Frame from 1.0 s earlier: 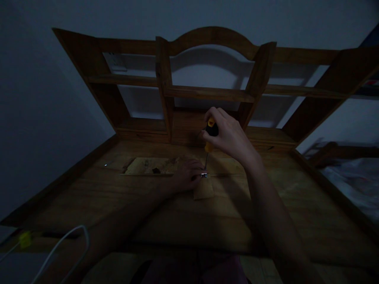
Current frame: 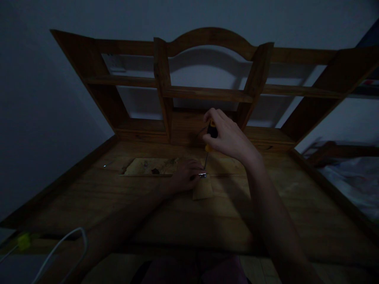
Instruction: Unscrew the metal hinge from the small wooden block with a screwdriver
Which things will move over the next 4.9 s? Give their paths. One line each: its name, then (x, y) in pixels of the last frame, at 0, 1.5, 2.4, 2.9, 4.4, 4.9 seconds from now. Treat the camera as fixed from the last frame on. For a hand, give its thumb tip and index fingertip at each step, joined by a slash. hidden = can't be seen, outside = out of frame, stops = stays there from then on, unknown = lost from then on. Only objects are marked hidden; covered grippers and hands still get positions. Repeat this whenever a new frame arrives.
yellow and black screwdriver: (209, 144) (208, 145) (208, 144) (209, 143) (214, 132) (213, 131)
small metal screw: hidden (205, 169) (205, 169) (205, 168) (198, 161) (196, 160)
left hand: (200, 176)/(207, 174) (200, 176)/(209, 173) (201, 176)/(210, 174) (201, 175)/(210, 172) (198, 164)/(199, 162) (197, 162)/(196, 162)
right hand: (207, 134)/(206, 123) (203, 134)/(207, 125) (205, 134)/(206, 123) (207, 131)/(207, 122) (221, 119)/(219, 107) (222, 118)/(221, 105)

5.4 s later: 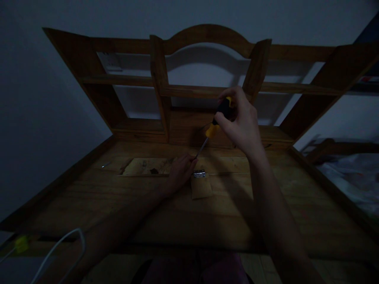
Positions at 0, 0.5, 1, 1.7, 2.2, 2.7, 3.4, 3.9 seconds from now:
yellow and black screwdriver: (212, 129) (211, 129) (209, 129) (218, 125) (233, 124) (244, 124) (215, 149) (210, 150)
left hand: (196, 161)/(195, 160) (196, 161)/(196, 161) (195, 160)/(196, 159) (195, 160)/(197, 157) (133, 147)/(133, 145) unknown
right hand: (222, 114)/(220, 101) (219, 116)/(217, 102) (211, 115)/(217, 101) (224, 109)/(230, 91) (239, 106)/(249, 82) (248, 105)/(259, 82) (212, 135)/(221, 129) (207, 139)/(216, 131)

